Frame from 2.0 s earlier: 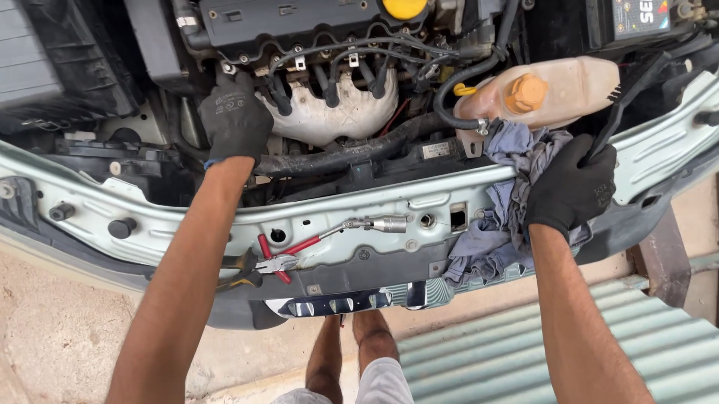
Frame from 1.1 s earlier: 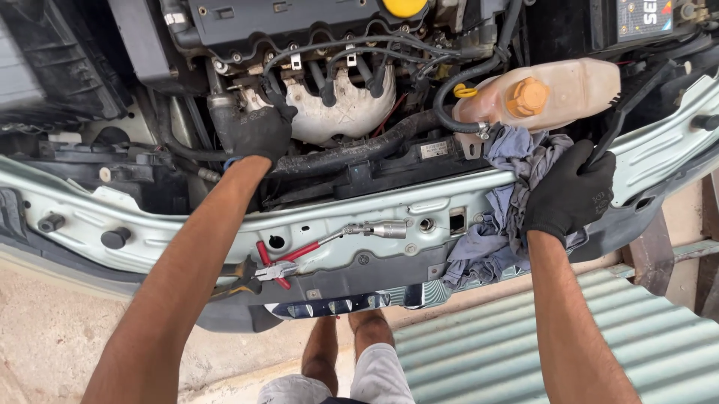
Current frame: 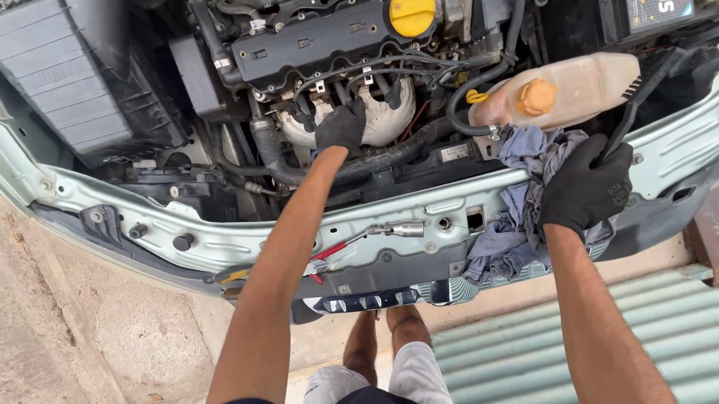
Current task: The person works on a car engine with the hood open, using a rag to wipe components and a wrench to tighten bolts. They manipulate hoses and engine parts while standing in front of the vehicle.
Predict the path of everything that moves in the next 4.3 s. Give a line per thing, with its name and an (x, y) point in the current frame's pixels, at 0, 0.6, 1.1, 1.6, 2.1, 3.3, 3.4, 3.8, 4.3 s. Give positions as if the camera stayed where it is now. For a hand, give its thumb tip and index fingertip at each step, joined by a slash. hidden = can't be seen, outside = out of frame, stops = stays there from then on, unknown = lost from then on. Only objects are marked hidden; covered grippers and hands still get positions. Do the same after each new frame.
left hand: (356, 97)/(356, 121) (367, 101)/(361, 109) (404, 113)/(380, 145) (394, 99)/(383, 111) (421, 108)/(388, 95) (427, 94)/(422, 108) (432, 92)/(424, 107) (438, 82)/(427, 101) (446, 87)/(426, 109)

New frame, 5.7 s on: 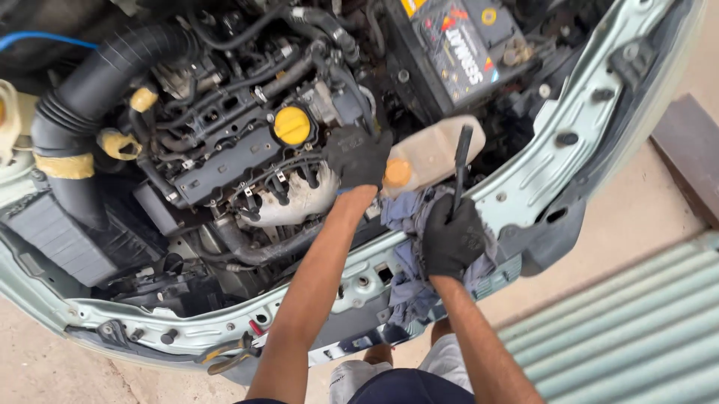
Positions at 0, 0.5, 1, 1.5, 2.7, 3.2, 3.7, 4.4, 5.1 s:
black wire brush: (461, 174) (453, 183) (451, 183) (451, 183) (528, 203) (505, 206) (506, 208) (523, 198) (510, 190)
long thin black rubber hose: (368, 126) (350, 124) (338, 121) (305, 122) (324, 157) stops
left hand: (384, 120)/(360, 147) (361, 123)/(355, 141) (355, 113)/(346, 121) (312, 100)/(309, 109) (357, 256)/(337, 238) (352, 244)/(345, 229) (363, 235)/(356, 224) (363, 235)/(361, 225) (359, 152)/(350, 137)
right hand: (449, 196)/(452, 215) (444, 202)/(445, 219) (445, 202)/(445, 218) (444, 202)/(443, 219) (540, 223)/(538, 208) (543, 208)/(547, 189) (526, 215)/(522, 201) (546, 194)/(532, 189) (344, 128)/(361, 129)

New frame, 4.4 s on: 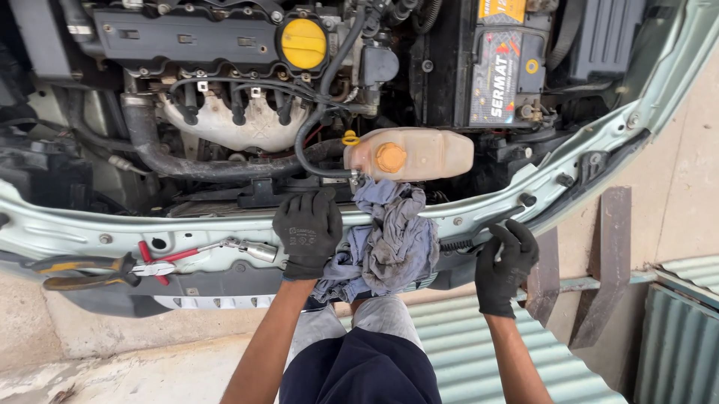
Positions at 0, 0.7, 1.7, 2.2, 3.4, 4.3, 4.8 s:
black wire brush: (481, 230) (489, 219) stops
short open-ended black hose: hidden (358, 101) (368, 114) (367, 122) (368, 112) (362, 105) (365, 101)
left hand: (331, 200)/(333, 190) (360, 113)/(355, 91) (359, 121)/(351, 89) (367, 120)/(364, 103) (356, 116)/(358, 105) (358, 106)/(357, 97) (363, 105)/(359, 96)
right hand: (498, 235)/(492, 227) (363, 81)/(372, 91) (362, 127)/(373, 107) (364, 130)/(367, 110) (380, 106)/(378, 104) (372, 101)/(383, 90) (376, 97)/(390, 86)

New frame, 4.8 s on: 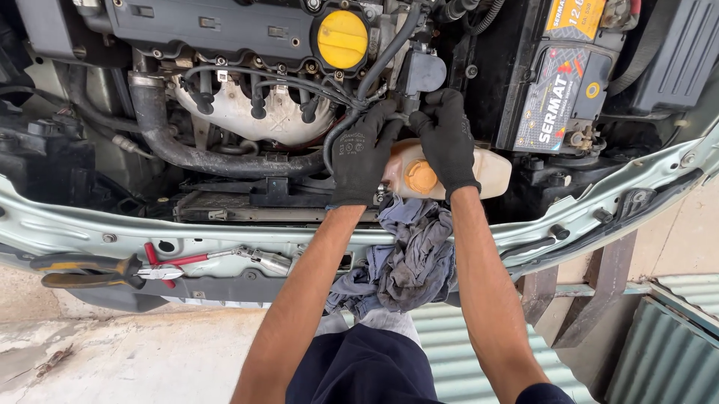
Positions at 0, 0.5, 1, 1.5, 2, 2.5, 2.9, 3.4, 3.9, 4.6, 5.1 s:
short open-ended black hose: (402, 118) (402, 124) (403, 129) (403, 135) (404, 141) (412, 139) (411, 142) (416, 139) (410, 134) (410, 127) hidden
left hand: (401, 123)/(397, 111) (373, 130)/(373, 127) (387, 126)/(389, 124) (385, 135)/(382, 132) (395, 136)/(393, 138) (406, 133)/(397, 133) (404, 132)/(398, 130) (406, 135)/(400, 133) (396, 127)/(385, 129) (388, 130)/(391, 132) (390, 137)/(393, 140)
right hand: (415, 114)/(431, 103) (435, 120)/(440, 112) (420, 125)/(413, 124) (404, 135)/(415, 142) (414, 137)/(425, 145) (423, 150)/(422, 139) (422, 149)/(423, 145) (424, 146)/(419, 138) (414, 141)/(415, 141) (415, 123)/(424, 127) (420, 115)/(430, 120)

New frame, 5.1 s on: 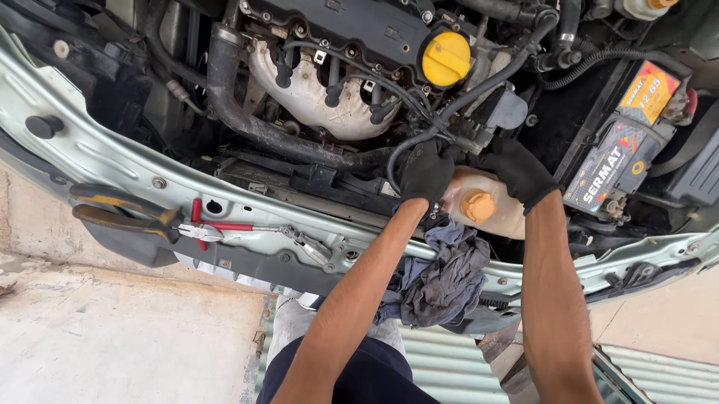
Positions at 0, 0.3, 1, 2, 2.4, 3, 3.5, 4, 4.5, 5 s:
left hand: (450, 157)/(447, 160) (448, 153)/(446, 158) (444, 141)/(433, 146) (462, 147)/(449, 143) (445, 149)/(436, 145) (446, 146)/(435, 136) (446, 147)/(436, 138) (449, 141)/(437, 135) (450, 139)/(435, 128) (440, 151)/(434, 156)
right hand: (481, 145)/(490, 152) (468, 139)/(477, 152) (470, 140)/(476, 161) (475, 141)/(469, 140) (475, 156)/(475, 166) (473, 167)/(467, 167) (474, 166)/(471, 167) (463, 163)/(456, 149) (472, 149)/(465, 149) (454, 150)/(449, 144)

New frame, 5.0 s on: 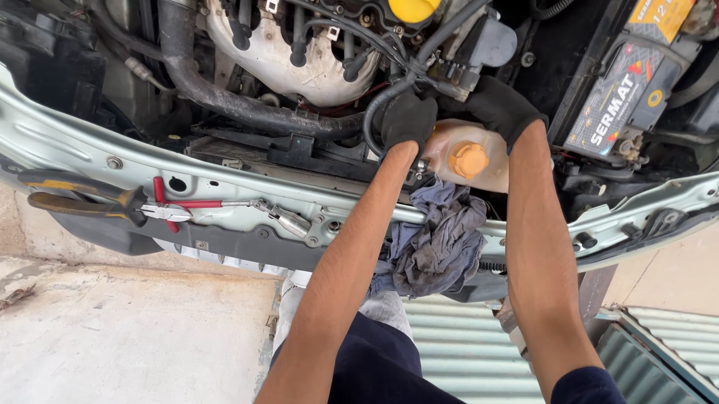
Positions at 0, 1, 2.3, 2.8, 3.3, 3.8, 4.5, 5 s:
left hand: (427, 101)/(423, 110) (434, 106)/(423, 112) (426, 83)/(415, 74) (429, 90)/(422, 93) (429, 89)/(417, 86) (429, 86)/(414, 85) (430, 83)/(418, 84) (432, 85)/(415, 77)
right hand: (439, 95)/(434, 90) (446, 102)/(440, 97) (441, 84)/(434, 73) (447, 100)/(444, 98) (455, 113)/(468, 122) (454, 111)/(452, 112) (457, 112)/(452, 108) (460, 103)/(452, 103)

